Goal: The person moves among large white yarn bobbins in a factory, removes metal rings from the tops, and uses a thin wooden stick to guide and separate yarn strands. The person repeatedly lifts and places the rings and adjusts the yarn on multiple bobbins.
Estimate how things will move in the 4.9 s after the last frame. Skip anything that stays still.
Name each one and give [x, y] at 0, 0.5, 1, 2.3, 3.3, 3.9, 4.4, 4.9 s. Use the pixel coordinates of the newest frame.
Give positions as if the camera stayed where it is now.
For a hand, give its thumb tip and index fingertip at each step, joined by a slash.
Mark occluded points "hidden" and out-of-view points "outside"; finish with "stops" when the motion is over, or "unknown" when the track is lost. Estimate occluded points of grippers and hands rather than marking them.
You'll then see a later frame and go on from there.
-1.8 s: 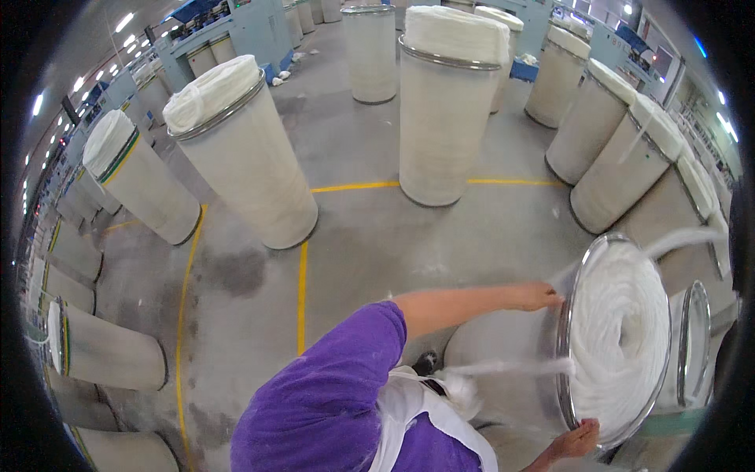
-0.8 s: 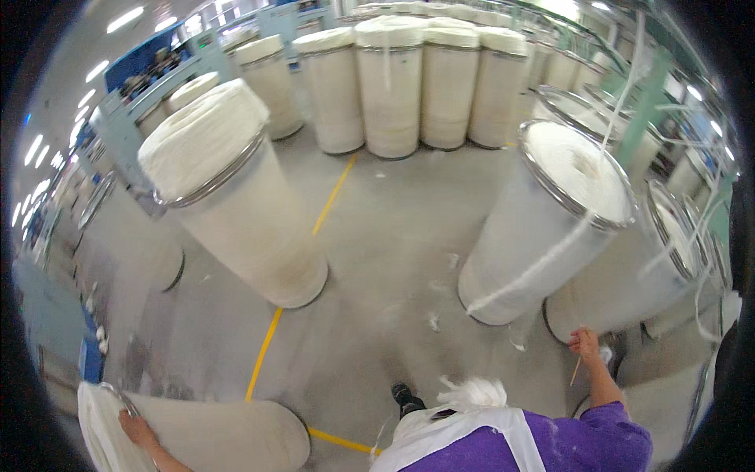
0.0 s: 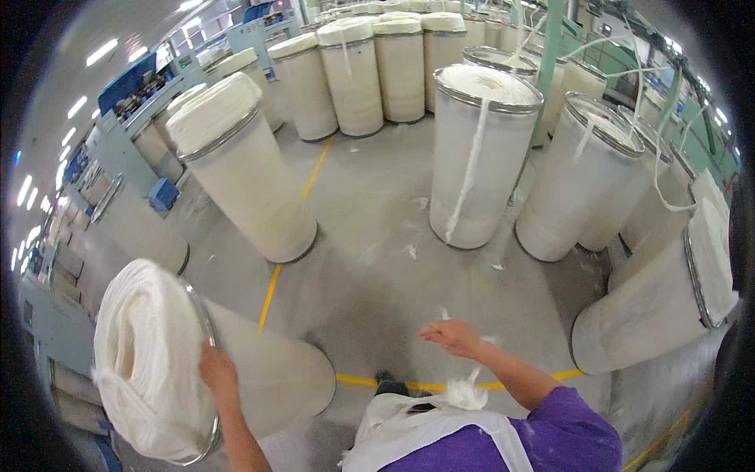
full white sliver can: [206, 366] [214, 389] [282, 364] [555, 266] [623, 244] [629, 255] stops
thin wooden stick: [460, 343] outside hidden hidden hidden [650, 145] hidden hidden
long white sliver strand: hidden [115, 386] [115, 386] [115, 386] [115, 386] [618, 135] [600, 118] [582, 162]
torn tuft of white sliver: hidden hidden hidden hidden hidden hidden [619, 156] [535, 263]
left hand: [220, 356]/[207, 346] outside outside/[253, 470] [502, 321]/[506, 302] [603, 228]/[612, 224] [590, 143]/[596, 133] [600, 145]/[608, 150] [571, 138]/[575, 149]
right hand: [429, 336]/[424, 334] outside/[288, 461] outside [590, 340]/[590, 347] [692, 202]/[688, 213] [642, 147]/[646, 151] [633, 161]/[634, 170] [537, 261]/[533, 268]

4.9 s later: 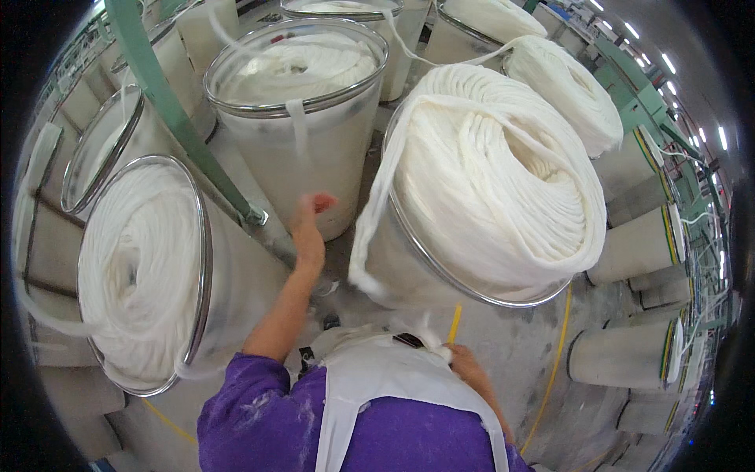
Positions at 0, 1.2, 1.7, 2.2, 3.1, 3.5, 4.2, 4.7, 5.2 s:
thin wooden stick: hidden hidden [371, 221] [369, 225] [365, 234] [363, 228] [359, 214] [353, 216] [373, 180]
long white sliver strand: [372, 218] [394, 159] [369, 161] [360, 162] [359, 161] [355, 165] [363, 152] [375, 151] [373, 146]
short white sliver tail: [298, 130] [293, 149] [298, 160] [305, 148] [301, 149] [289, 145] [299, 135] [305, 130] [300, 129]
left hand: [314, 199]/[330, 200] [296, 183]/[306, 186] [314, 187]/[322, 185] [323, 176]/[332, 173] [314, 172]/[334, 169] [315, 173]/[322, 152] [311, 161]/[328, 147] [306, 154]/[315, 154] [308, 152]/[314, 141]
right hand: [444, 355]/[441, 352] [356, 201]/[359, 196] [340, 190]/[347, 191] [329, 201]/[343, 187] [336, 206]/[336, 210] [345, 207]/[344, 214] [364, 234]/[363, 223] [343, 232]/[341, 213] [390, 199]/[400, 197]

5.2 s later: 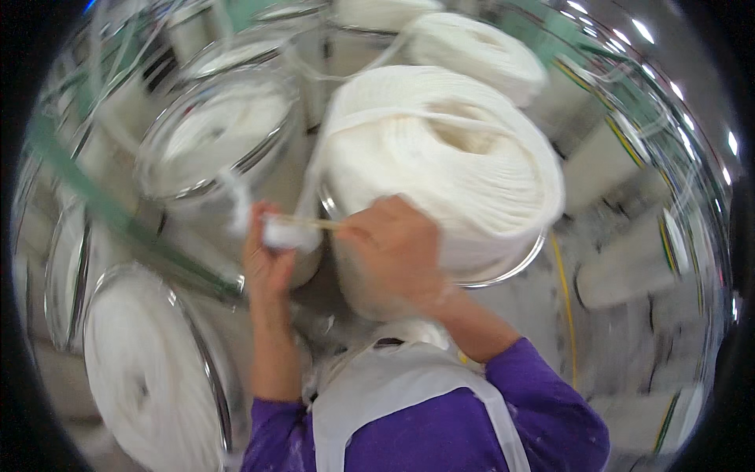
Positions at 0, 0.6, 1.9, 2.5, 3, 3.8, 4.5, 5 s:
thin wooden stick: [324, 224] [310, 213] [321, 215] [317, 226] [338, 256] [413, 314] [400, 465] outside
long white sliver strand: [313, 189] [314, 174] [312, 166] [306, 166] [294, 190] [348, 221] hidden hidden
short white sliver tail: [239, 198] [237, 198] [223, 197] [214, 199] [207, 203] [208, 210] hidden hidden
left hand: [256, 217]/[258, 203] [263, 204]/[263, 191] [242, 188]/[240, 177] [226, 183]/[231, 174] [206, 207]/[213, 200] [206, 231]/[218, 224] [388, 463]/[385, 462] outside
right hand: [347, 235]/[356, 230] [344, 210]/[360, 212] [349, 217]/[361, 220] [342, 234]/[349, 227] [420, 257]/[430, 237] [340, 294]/[345, 272] outside unknown

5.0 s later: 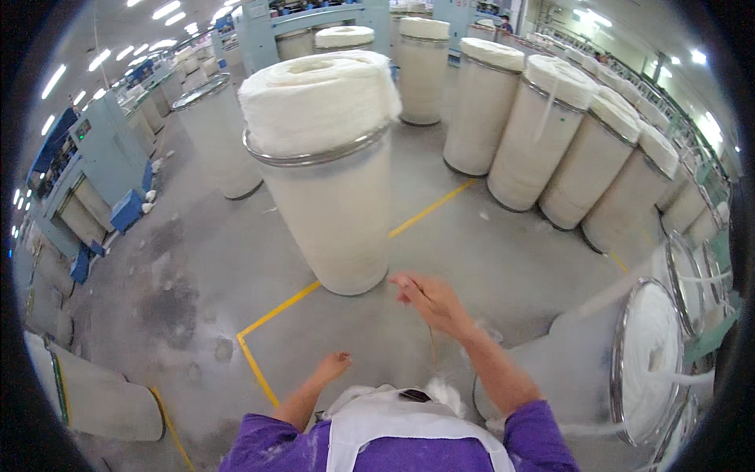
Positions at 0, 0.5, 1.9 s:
full white sliver can: [328, 171] [325, 129] [416, 167]
left hand: [350, 363]/[347, 358] [304, 331]/[300, 330] [301, 210]/[327, 194]
right hand: [403, 281]/[397, 286] [279, 155]/[284, 159] [376, 287]/[396, 285]

